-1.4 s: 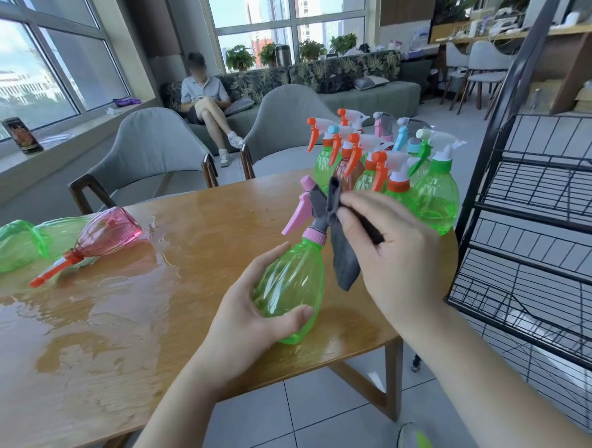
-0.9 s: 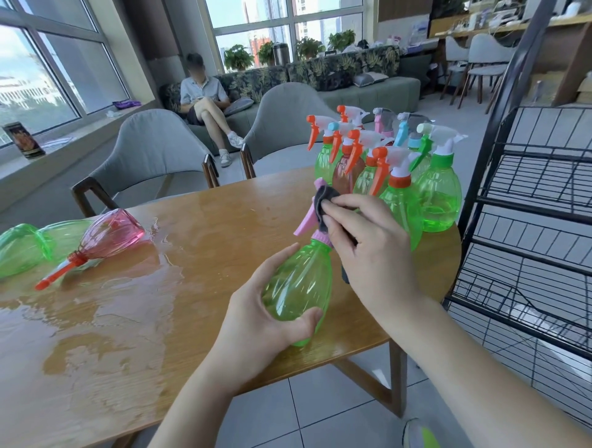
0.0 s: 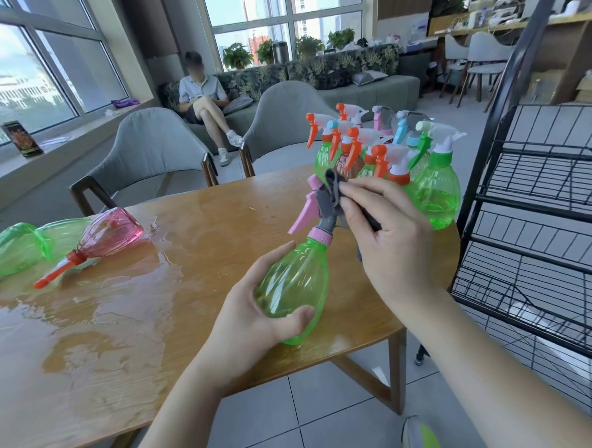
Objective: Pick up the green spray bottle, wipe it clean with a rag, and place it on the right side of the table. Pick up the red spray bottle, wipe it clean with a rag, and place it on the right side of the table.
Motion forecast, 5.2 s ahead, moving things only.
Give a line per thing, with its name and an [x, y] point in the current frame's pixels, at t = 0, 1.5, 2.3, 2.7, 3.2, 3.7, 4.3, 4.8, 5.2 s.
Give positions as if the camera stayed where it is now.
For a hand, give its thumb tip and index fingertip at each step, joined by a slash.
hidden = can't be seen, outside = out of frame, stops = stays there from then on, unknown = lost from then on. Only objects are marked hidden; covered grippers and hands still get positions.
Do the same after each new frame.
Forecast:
green spray bottle with pink trigger: [302, 273] [295, 224] [308, 176] stops
dark gray rag: [340, 207] [359, 266] [346, 257] [274, 267] [151, 307] [174, 299] [296, 271] [339, 280] [370, 294]
red spray bottle: [99, 240] [99, 240] [99, 240] [99, 240] [99, 240] [100, 236] [225, 258] [242, 272] [237, 272]
left hand: [315, 317]/[302, 251] [317, 254]/[278, 206] [327, 204]/[289, 171] [202, 232]/[170, 207] [64, 278]/[42, 263] [48, 271]/[53, 260] [172, 210]/[201, 212] [240, 220]/[242, 174] [356, 319]/[352, 311]
right hand: [353, 200]/[350, 183] [358, 236]/[353, 224] [338, 226]/[335, 216] [272, 229]/[267, 220] [149, 266]/[138, 260] [171, 263]/[160, 254] [295, 228]/[294, 218] [347, 233]/[339, 221] [413, 265]/[370, 236]

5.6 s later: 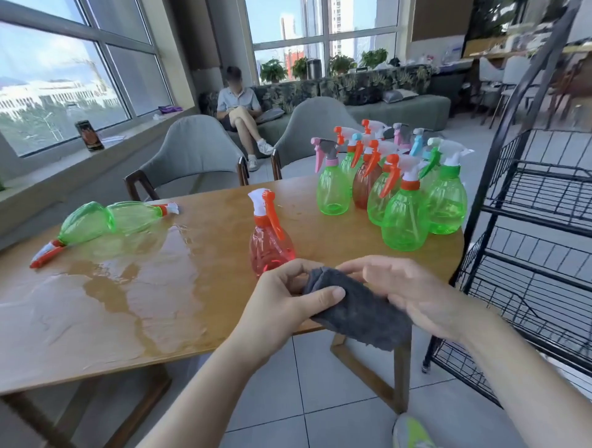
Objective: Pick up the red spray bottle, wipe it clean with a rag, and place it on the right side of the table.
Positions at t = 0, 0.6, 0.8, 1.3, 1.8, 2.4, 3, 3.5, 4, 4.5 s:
dark gray rag: [359, 309] [343, 273] [363, 262] [355, 238] [345, 238] [342, 246] [331, 267] [326, 267] [331, 252] [321, 270]
red spray bottle: [269, 240] [264, 246] [268, 243] [324, 247] [327, 248] [324, 246] [325, 244] [321, 244] [318, 247] [318, 242]
left hand: [338, 293]/[331, 280] [277, 271]/[250, 229] [289, 271]/[260, 231] [331, 273]/[316, 227] [329, 273]/[321, 228] [326, 268]/[321, 229] [319, 243]/[321, 225] [314, 242]/[317, 224] [308, 251]/[309, 222] [309, 242]/[314, 222]
right hand: [356, 274]/[337, 277] [352, 242]/[348, 239] [372, 235]/[372, 228] [357, 233]/[360, 219] [340, 249]/[343, 230] [346, 249]/[343, 235] [334, 278]/[330, 269] [331, 279]/[327, 267] [336, 261]/[334, 249] [324, 282]/[320, 271]

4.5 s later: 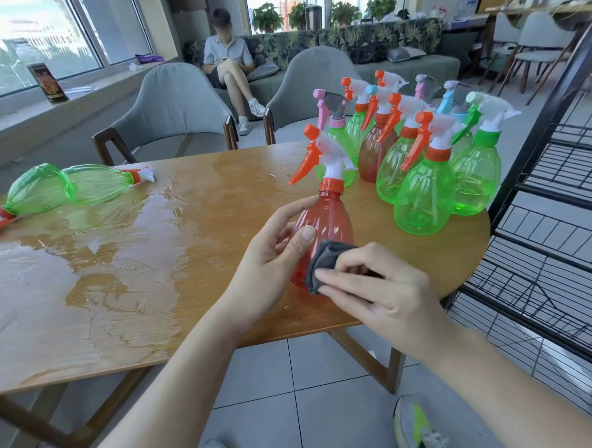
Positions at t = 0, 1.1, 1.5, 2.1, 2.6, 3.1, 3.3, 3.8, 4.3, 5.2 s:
dark gray rag: [326, 260] [336, 238] [328, 249] [316, 261] [330, 240] [351, 247] [351, 237] [334, 264] [351, 233] [330, 263]
red spray bottle: [325, 226] [314, 232] [311, 229] [306, 225] [313, 235] [330, 238] [330, 237] [320, 230] [328, 239] [314, 230]
left hand: [312, 225]/[318, 199] [298, 232]/[320, 208] [298, 225]/[313, 206] [310, 219]/[301, 197] [306, 239]/[311, 211] [321, 238]/[331, 215] [319, 233]/[330, 212] [307, 225]/[315, 206] [311, 235]/[329, 211] [310, 217]/[314, 202]
right hand: [329, 276]/[325, 262] [341, 247]/[338, 231] [333, 261]/[330, 250] [320, 274]/[316, 268] [336, 252]/[332, 238] [356, 256]/[354, 241] [356, 244]/[353, 230] [341, 276]/[338, 266] [356, 239]/[352, 227] [337, 274]/[331, 269]

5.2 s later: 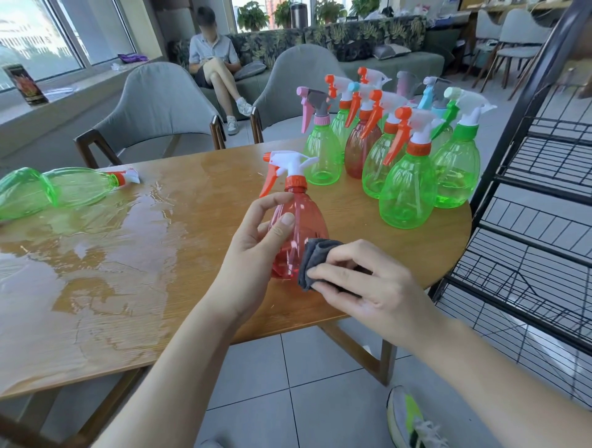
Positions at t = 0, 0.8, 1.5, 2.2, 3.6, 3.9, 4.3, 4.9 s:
dark gray rag: [315, 259] [321, 239] [319, 261] [331, 234] [329, 229] [326, 239] [307, 260] [325, 230]
red spray bottle: [299, 226] [298, 232] [310, 226] [311, 233] [304, 237] [302, 236] [300, 226] [306, 238]
left hand: [294, 213]/[298, 199] [286, 231]/[302, 211] [291, 218]/[311, 201] [291, 227]/[321, 213] [297, 237]/[305, 209] [294, 232]/[310, 218] [296, 228]/[304, 209] [293, 232]/[308, 212]
right hand: [322, 269]/[317, 264] [328, 240]/[323, 227] [324, 274]/[320, 266] [339, 239]/[332, 228] [335, 217]/[330, 205] [331, 237]/[329, 225] [310, 269]/[305, 265] [331, 231]/[327, 219]

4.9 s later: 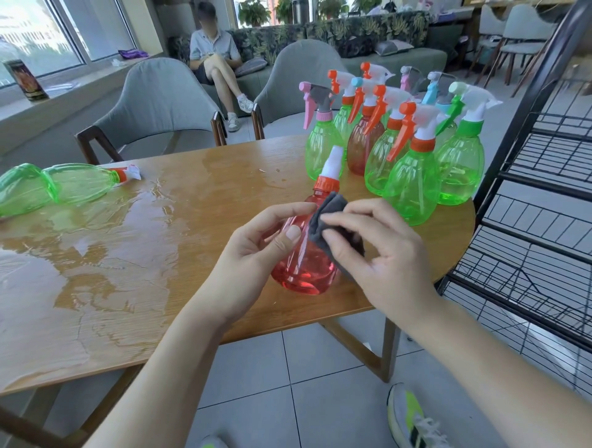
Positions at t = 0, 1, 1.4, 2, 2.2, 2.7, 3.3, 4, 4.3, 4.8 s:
dark gray rag: [328, 226] [313, 260] [327, 223] [312, 238] [301, 263] [312, 224] [299, 242] [311, 222] [304, 233] [322, 227]
red spray bottle: [309, 235] [295, 224] [303, 235] [297, 231] [297, 223] [293, 239] [281, 231] [287, 235] [277, 233] [285, 212]
left hand: [296, 228]/[311, 208] [273, 218]/[298, 199] [282, 226]/[308, 207] [289, 224]/[299, 207] [291, 224]/[294, 203] [276, 238]/[288, 214] [268, 227]/[283, 209] [276, 234]/[277, 203] [278, 240]/[271, 199] [263, 193]/[276, 188]
right hand: [334, 227]/[330, 216] [318, 268]/[313, 263] [332, 218]/[327, 207] [319, 248]/[314, 238] [307, 272]/[301, 270] [320, 231]/[315, 220] [304, 251]/[299, 244] [319, 223]/[314, 210] [310, 246]/[306, 229] [332, 238]/[327, 229]

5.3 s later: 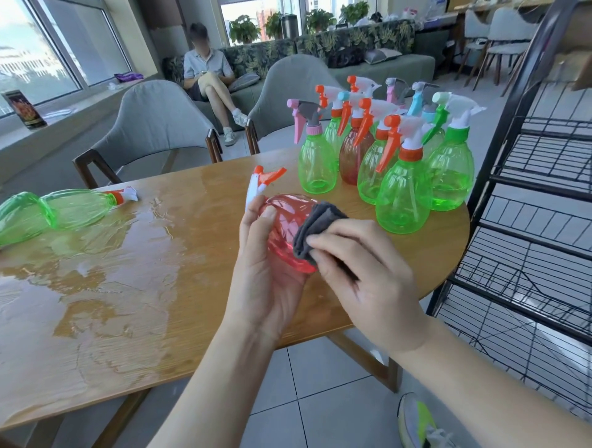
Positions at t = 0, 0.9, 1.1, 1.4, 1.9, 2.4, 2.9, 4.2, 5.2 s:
dark gray rag: [316, 231] [340, 258] [357, 218] [339, 184] [333, 184] [354, 206] [343, 245] [338, 260] [329, 226]
red spray bottle: [289, 224] [282, 229] [286, 239] [304, 248] [301, 251] [293, 254] [283, 253] [286, 243] [309, 246]
left hand: [281, 211]/[274, 195] [280, 213]/[266, 191] [307, 252]/[259, 189] [330, 284]/[298, 222] [325, 284]/[291, 228] [319, 285]/[281, 231] [306, 284]/[271, 233] [299, 290]/[287, 215] [338, 291]/[301, 222]
right hand: [324, 242]/[320, 232] [336, 224]/[338, 209] [357, 185]/[357, 171] [342, 168]/[345, 151] [341, 181]/[341, 163] [365, 169]/[365, 152] [349, 222]/[337, 202] [340, 216]/[343, 239] [310, 195]/[307, 216]

